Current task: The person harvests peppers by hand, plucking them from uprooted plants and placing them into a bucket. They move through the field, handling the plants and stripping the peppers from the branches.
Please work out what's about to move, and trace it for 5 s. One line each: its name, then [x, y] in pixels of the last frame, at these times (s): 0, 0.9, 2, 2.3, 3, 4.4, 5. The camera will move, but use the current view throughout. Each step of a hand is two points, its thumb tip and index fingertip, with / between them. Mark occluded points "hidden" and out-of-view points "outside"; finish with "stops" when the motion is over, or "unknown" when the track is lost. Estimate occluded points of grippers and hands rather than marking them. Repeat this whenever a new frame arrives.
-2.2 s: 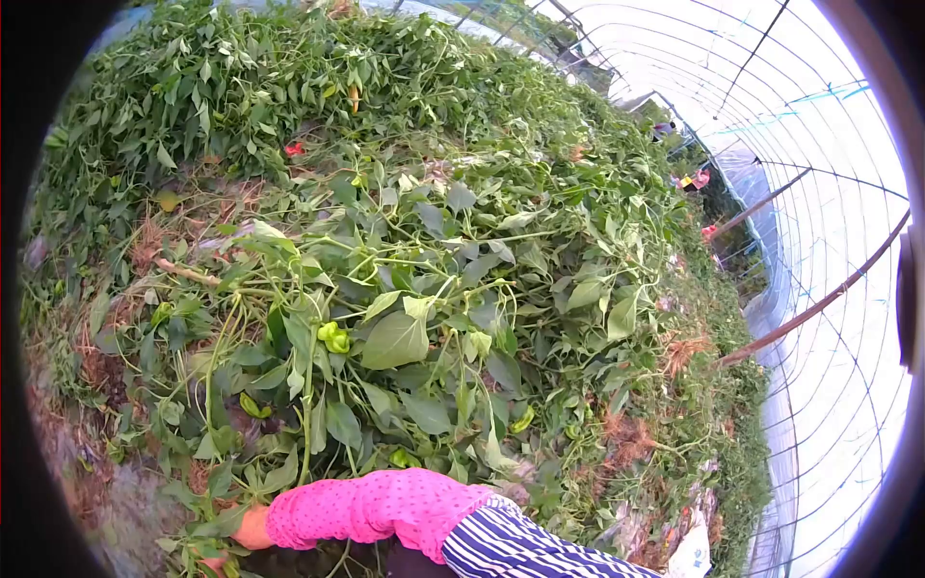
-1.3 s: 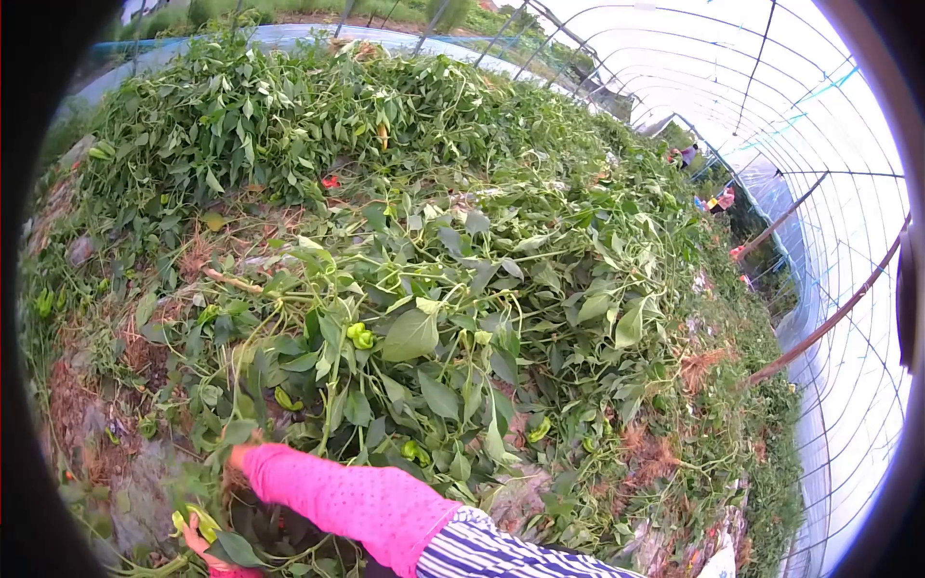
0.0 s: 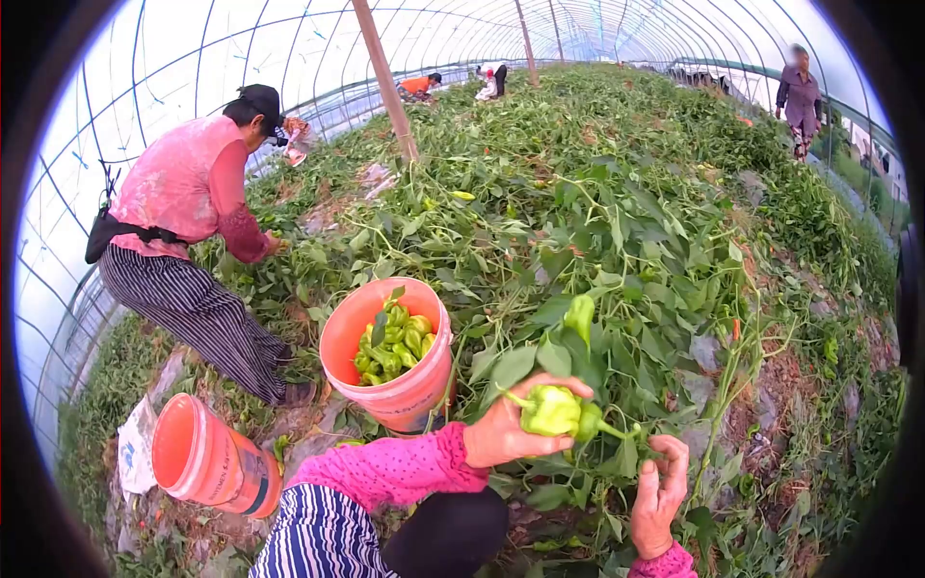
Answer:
handful of green peppers: [561, 415] [356, 337] hidden hidden hidden hidden hidden
leafy pepper plant: [607, 275] [607, 275] [607, 275] [607, 275] [607, 275] [605, 389] [563, 361]
left hand: [566, 446]/[584, 389] [552, 533]/[582, 523] [541, 536]/[563, 530] [542, 530]/[568, 519] [508, 433]/[510, 447] [573, 459]/[581, 445] [516, 453]/[539, 431]
right hand: [649, 464]/[656, 450] [568, 540]/[580, 518] [560, 515]/[554, 509] [556, 513]/[549, 508] [597, 521]/[605, 512] [555, 532]/[562, 522] [685, 467]/[703, 460]

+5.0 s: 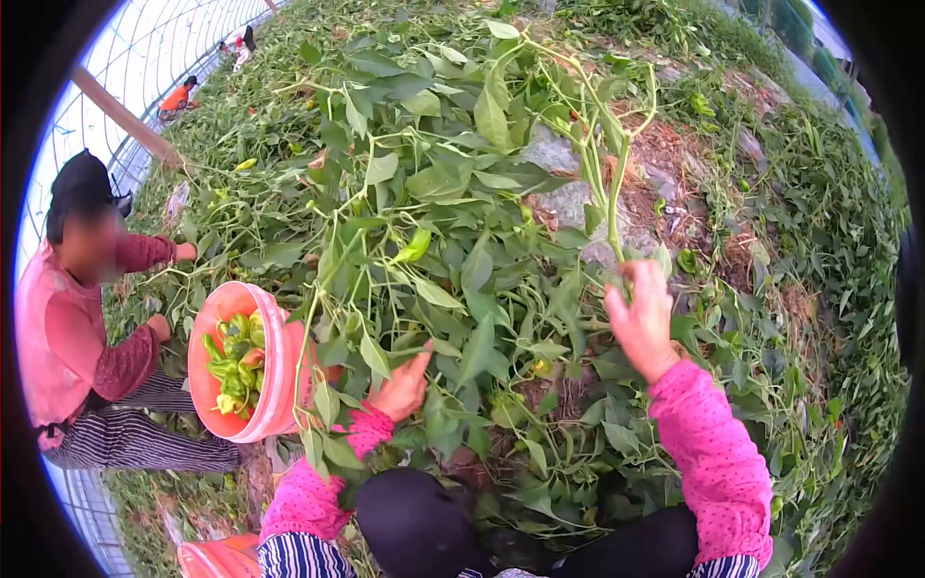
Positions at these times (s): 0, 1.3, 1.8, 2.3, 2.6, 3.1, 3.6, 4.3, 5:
leafy pepper plant: [369, 267] [413, 286] [397, 265] [403, 232] [467, 327] [492, 281] [416, 319] [371, 339] [328, 343]
nearly bare forked pepper stem: [613, 195] [525, 453] [525, 453] [525, 453] hidden hidden hidden hidden hidden
pepper plant with brown root ball: hidden [561, 340] [576, 336] [684, 249] [680, 396] [686, 409] [647, 409] [572, 428] [572, 428]
left hand: [420, 379]/[425, 342] [422, 418]/[412, 393] [423, 398]/[412, 379] [537, 403]/[523, 327] [516, 469]/[531, 432] [603, 387]/[637, 340] [373, 394]/[367, 384] [346, 448]/[324, 434] [366, 392]/[357, 370]
right hand: [606, 291]/[624, 271] [579, 339]/[598, 322] [608, 370]/[622, 357] [736, 246]/[743, 227] [708, 447]/[718, 424] [700, 459]/[715, 430] [696, 478]/[707, 445] [756, 402]/[756, 388] [592, 246]/[583, 225]

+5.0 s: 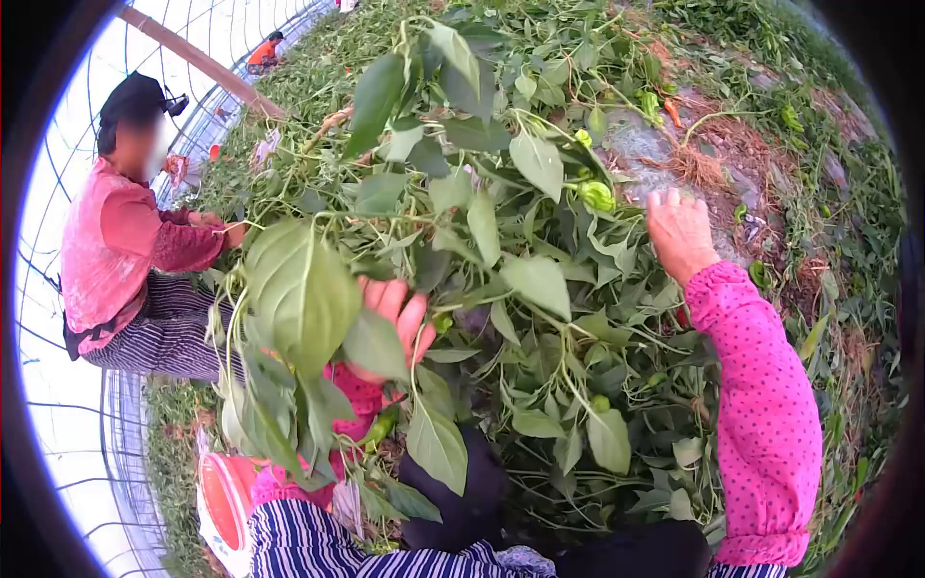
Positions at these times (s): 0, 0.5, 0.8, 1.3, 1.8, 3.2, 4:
leafy pepper plant: [390, 260] [448, 172] [495, 232] [512, 202] [286, 214] [536, 197] [832, 137]
curved green pepper: hidden [704, 411] [698, 403] [737, 447] [365, 162] hidden hidden
left hand: [420, 325]/[416, 300] [618, 179]/[621, 166] [667, 357]/[687, 334] [693, 375]/[725, 330] [352, 205]/[382, 169] [428, 214]/[439, 215] [855, 237]/[852, 197]
right hand: [668, 227]/[661, 204] [721, 367]/[714, 363] [702, 344]/[698, 353] [784, 397]/[757, 399] outside [599, 425]/[556, 388] [811, 521]/[841, 461]

